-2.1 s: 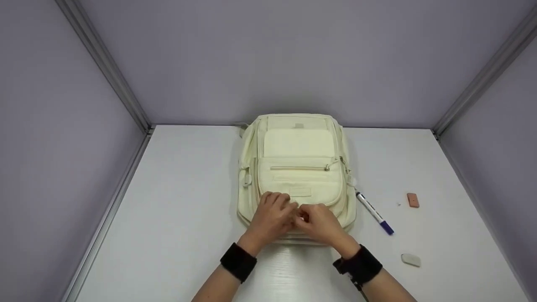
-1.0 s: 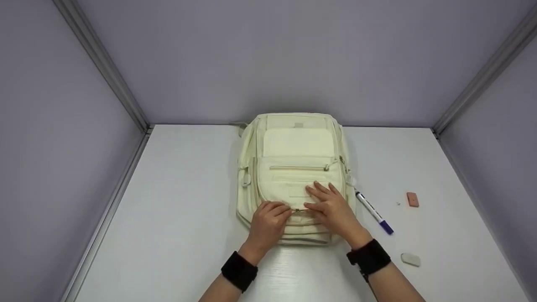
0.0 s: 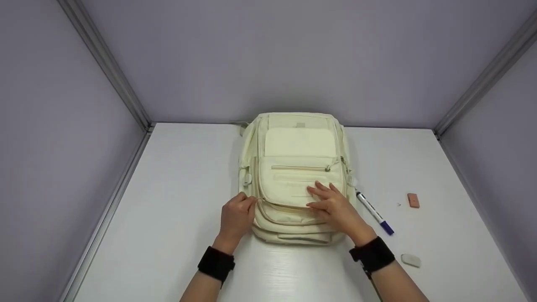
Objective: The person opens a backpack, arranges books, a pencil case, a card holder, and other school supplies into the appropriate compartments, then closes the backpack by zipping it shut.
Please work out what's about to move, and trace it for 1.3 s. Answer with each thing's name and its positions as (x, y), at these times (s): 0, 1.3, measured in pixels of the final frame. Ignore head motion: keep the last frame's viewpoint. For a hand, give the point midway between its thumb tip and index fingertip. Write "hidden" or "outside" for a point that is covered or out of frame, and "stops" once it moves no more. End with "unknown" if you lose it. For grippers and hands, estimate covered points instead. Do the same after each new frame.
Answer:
left hand: (258, 198) (255, 167)

